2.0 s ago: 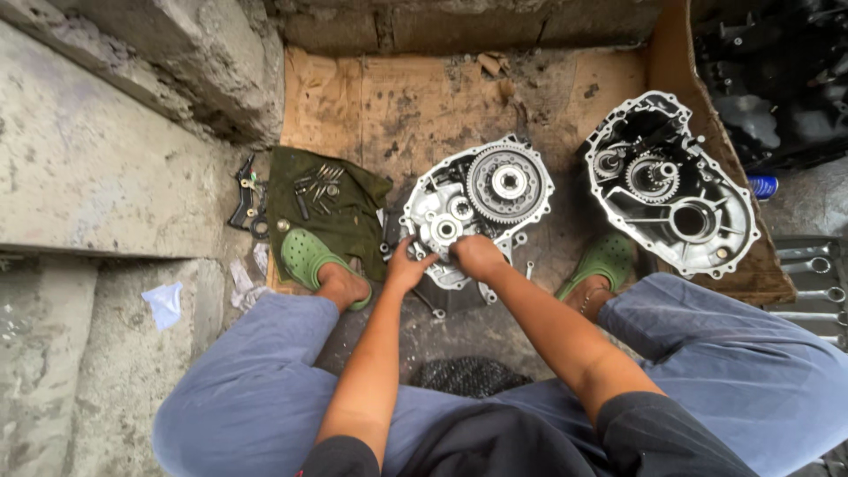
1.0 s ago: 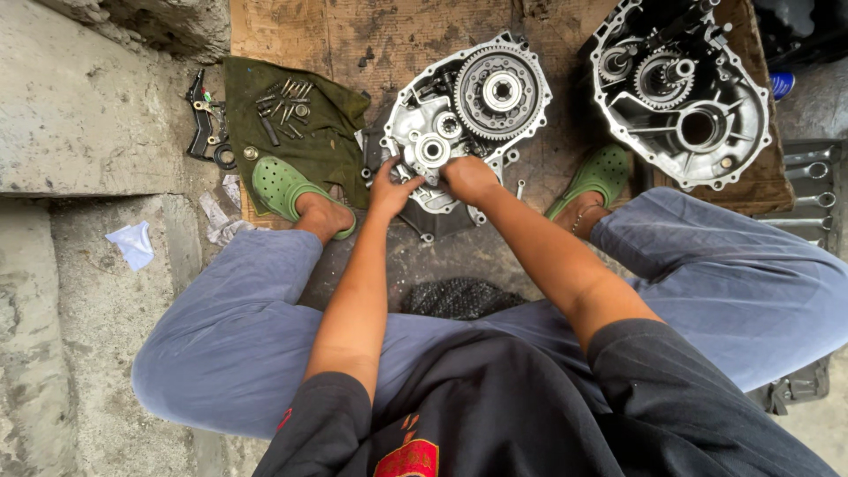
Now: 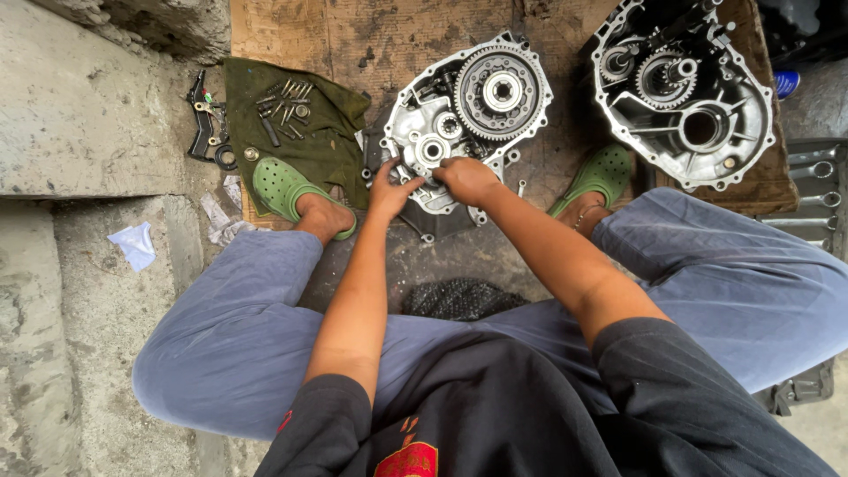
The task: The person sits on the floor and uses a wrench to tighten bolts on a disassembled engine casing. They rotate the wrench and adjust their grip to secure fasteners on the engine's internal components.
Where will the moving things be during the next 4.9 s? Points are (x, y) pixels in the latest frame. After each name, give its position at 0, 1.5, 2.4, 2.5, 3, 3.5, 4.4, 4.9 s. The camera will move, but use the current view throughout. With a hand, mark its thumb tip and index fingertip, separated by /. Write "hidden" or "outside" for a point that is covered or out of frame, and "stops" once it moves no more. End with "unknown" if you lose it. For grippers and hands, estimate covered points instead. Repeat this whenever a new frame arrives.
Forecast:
dark metal socket: hidden hidden (422, 156) (420, 156) (367, 143) (398, 169) stops
left hand: (428, 174)/(401, 150) (426, 175)/(400, 151) (413, 137)/(376, 110) (410, 138)/(371, 112) (382, 141)/(367, 127) (416, 161)/(406, 150) stops
right hand: (446, 183)/(437, 179) (444, 183)/(438, 182) (406, 162)/(408, 148) (404, 159)/(405, 147) (430, 154)/(431, 146) (427, 167)/(425, 161) (421, 173)/(429, 168) (422, 175)/(421, 169)

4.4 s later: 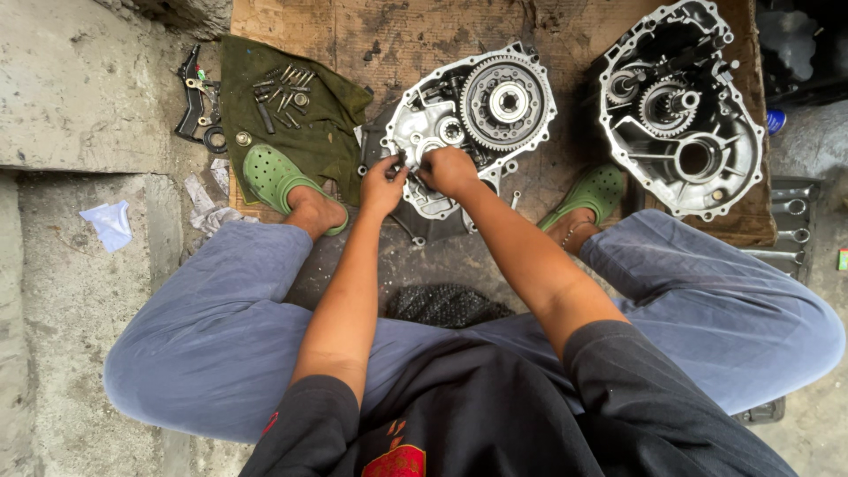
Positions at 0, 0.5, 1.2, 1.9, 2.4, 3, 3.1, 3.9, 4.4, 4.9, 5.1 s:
right hand: (416, 174)/(425, 169) (417, 176)/(417, 169) (416, 173)/(411, 166) stops

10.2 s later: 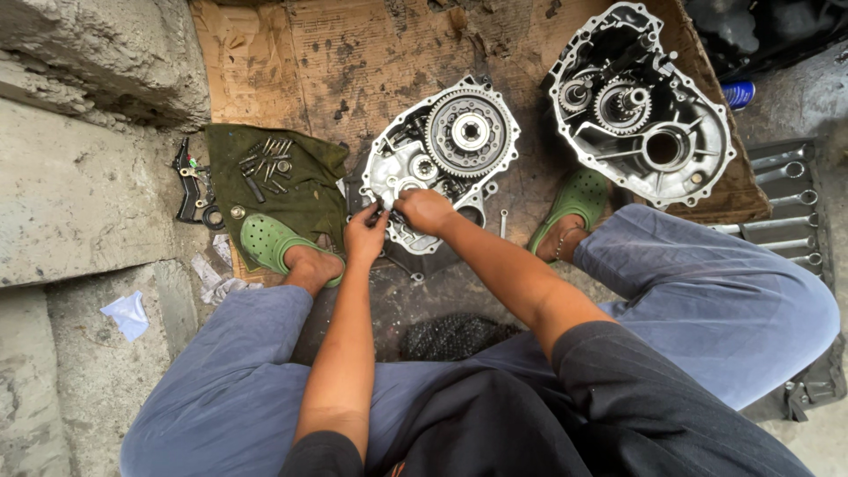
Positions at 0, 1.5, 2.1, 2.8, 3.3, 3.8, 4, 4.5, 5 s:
small silver wrench: (504, 223) (504, 223) (504, 223) (504, 223) (509, 214) (443, 183) (417, 196) (404, 201) (412, 210)
right hand: (403, 212)/(396, 208) (400, 215)/(402, 210) (404, 214)/(403, 210) (500, 228)/(509, 227) (494, 222)/(506, 221) (448, 184)/(449, 177) (426, 200)/(425, 192) (411, 198)/(422, 186) (426, 201)/(431, 194)

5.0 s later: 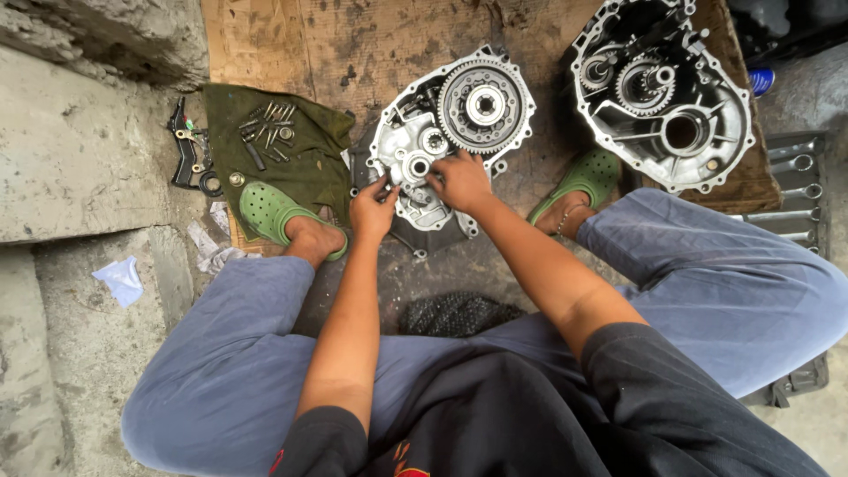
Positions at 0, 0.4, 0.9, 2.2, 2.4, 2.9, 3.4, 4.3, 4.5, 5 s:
small silver wrench: (421, 184) (411, 174) (418, 185) (418, 188) (417, 182) (415, 190) (419, 186) (419, 202) (418, 188) (408, 176)
right hand: (430, 178)/(436, 171) (415, 170)/(419, 156) (429, 183)/(435, 177) (428, 191)/(433, 187) (424, 181)/(430, 175) (421, 189)/(433, 184) (425, 182)/(427, 174) (426, 187)/(434, 184) (426, 185)/(432, 180) (412, 168)/(416, 160)

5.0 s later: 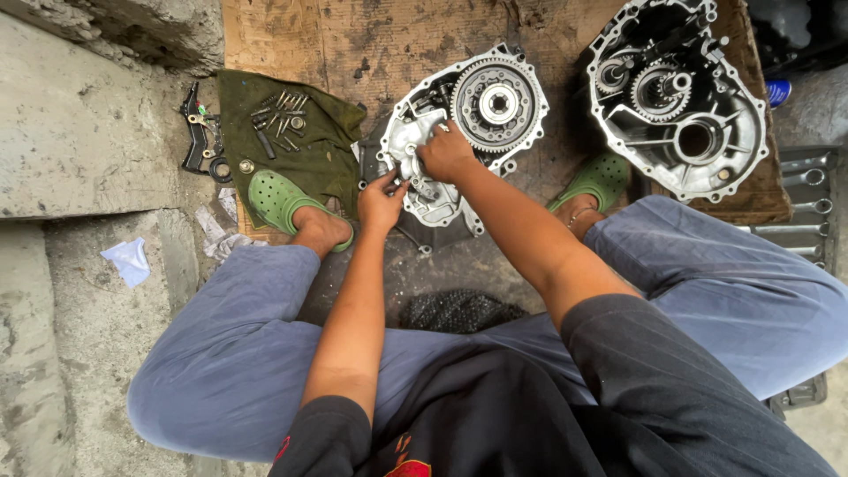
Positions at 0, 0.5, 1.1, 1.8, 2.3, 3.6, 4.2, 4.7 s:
small silver wrench: (417, 171) (424, 182) (415, 170) (421, 180) (418, 171) (415, 170) (418, 178) (417, 192)
right hand: (421, 164)/(425, 156) (430, 183)/(436, 180) (419, 161)/(421, 156) (431, 182)/(433, 173) (421, 171)/(424, 156) (421, 172)/(424, 158) (423, 181)/(429, 169) (421, 193)/(440, 194)

